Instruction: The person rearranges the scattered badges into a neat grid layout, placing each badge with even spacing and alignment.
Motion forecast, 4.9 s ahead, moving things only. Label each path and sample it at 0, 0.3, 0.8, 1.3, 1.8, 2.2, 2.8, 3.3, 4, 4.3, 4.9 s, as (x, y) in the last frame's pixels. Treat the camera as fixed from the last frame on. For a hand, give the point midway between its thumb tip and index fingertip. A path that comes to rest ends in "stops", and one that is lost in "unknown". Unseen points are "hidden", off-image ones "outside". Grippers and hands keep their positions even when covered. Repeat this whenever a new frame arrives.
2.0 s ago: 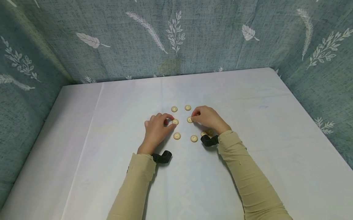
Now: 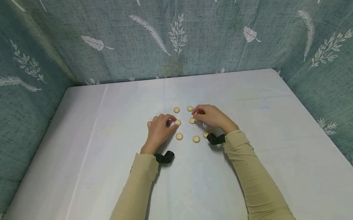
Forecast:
right hand: (188, 115) (183, 117) (188, 123) (191, 127) (192, 137) (192, 139) (191, 135) stops

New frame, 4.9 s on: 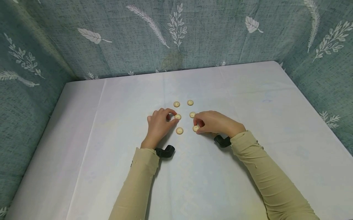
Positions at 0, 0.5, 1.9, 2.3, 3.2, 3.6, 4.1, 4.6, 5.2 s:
round cream badge: (207, 130) (207, 130) (207, 127) (206, 122) (206, 117) (205, 115) (205, 113) (205, 109) (204, 106)
right hand: (192, 130) (192, 121) (202, 128) (202, 123) (201, 118) (201, 116) (201, 113) (201, 109) (200, 107)

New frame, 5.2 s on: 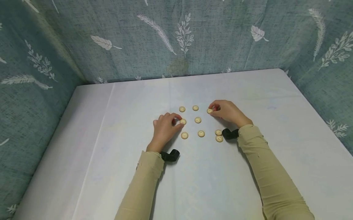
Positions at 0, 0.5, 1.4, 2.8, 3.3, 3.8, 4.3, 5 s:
right hand: (205, 112) (205, 108) (204, 107) (204, 108) (205, 105) (207, 102) (209, 116) (211, 130)

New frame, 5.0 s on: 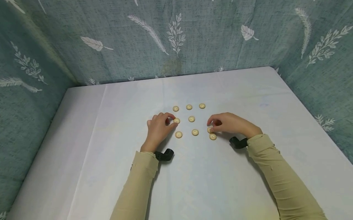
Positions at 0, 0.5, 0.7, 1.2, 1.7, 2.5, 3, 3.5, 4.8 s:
round cream badge: (211, 130) (211, 129) (210, 129) (210, 128) (211, 128) (210, 123) (210, 121) (207, 118) (206, 117)
right hand: (204, 128) (205, 130) (204, 130) (204, 129) (205, 129) (205, 124) (205, 122) (202, 119) (200, 118)

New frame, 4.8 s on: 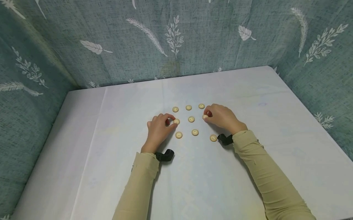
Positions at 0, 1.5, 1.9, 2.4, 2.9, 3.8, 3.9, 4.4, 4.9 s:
right hand: (200, 118) (200, 118) (200, 118) (200, 118) (203, 117) (207, 128) (208, 129) (207, 135) (209, 138)

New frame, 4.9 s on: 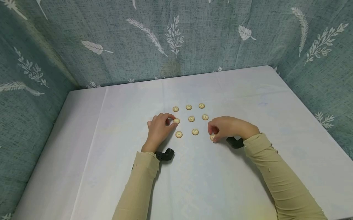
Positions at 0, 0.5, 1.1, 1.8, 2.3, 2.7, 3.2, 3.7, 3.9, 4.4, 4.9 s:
round cream badge: (213, 137) (212, 137) (212, 135) (212, 131) stops
right hand: (209, 138) (208, 138) (208, 136) (206, 133) stops

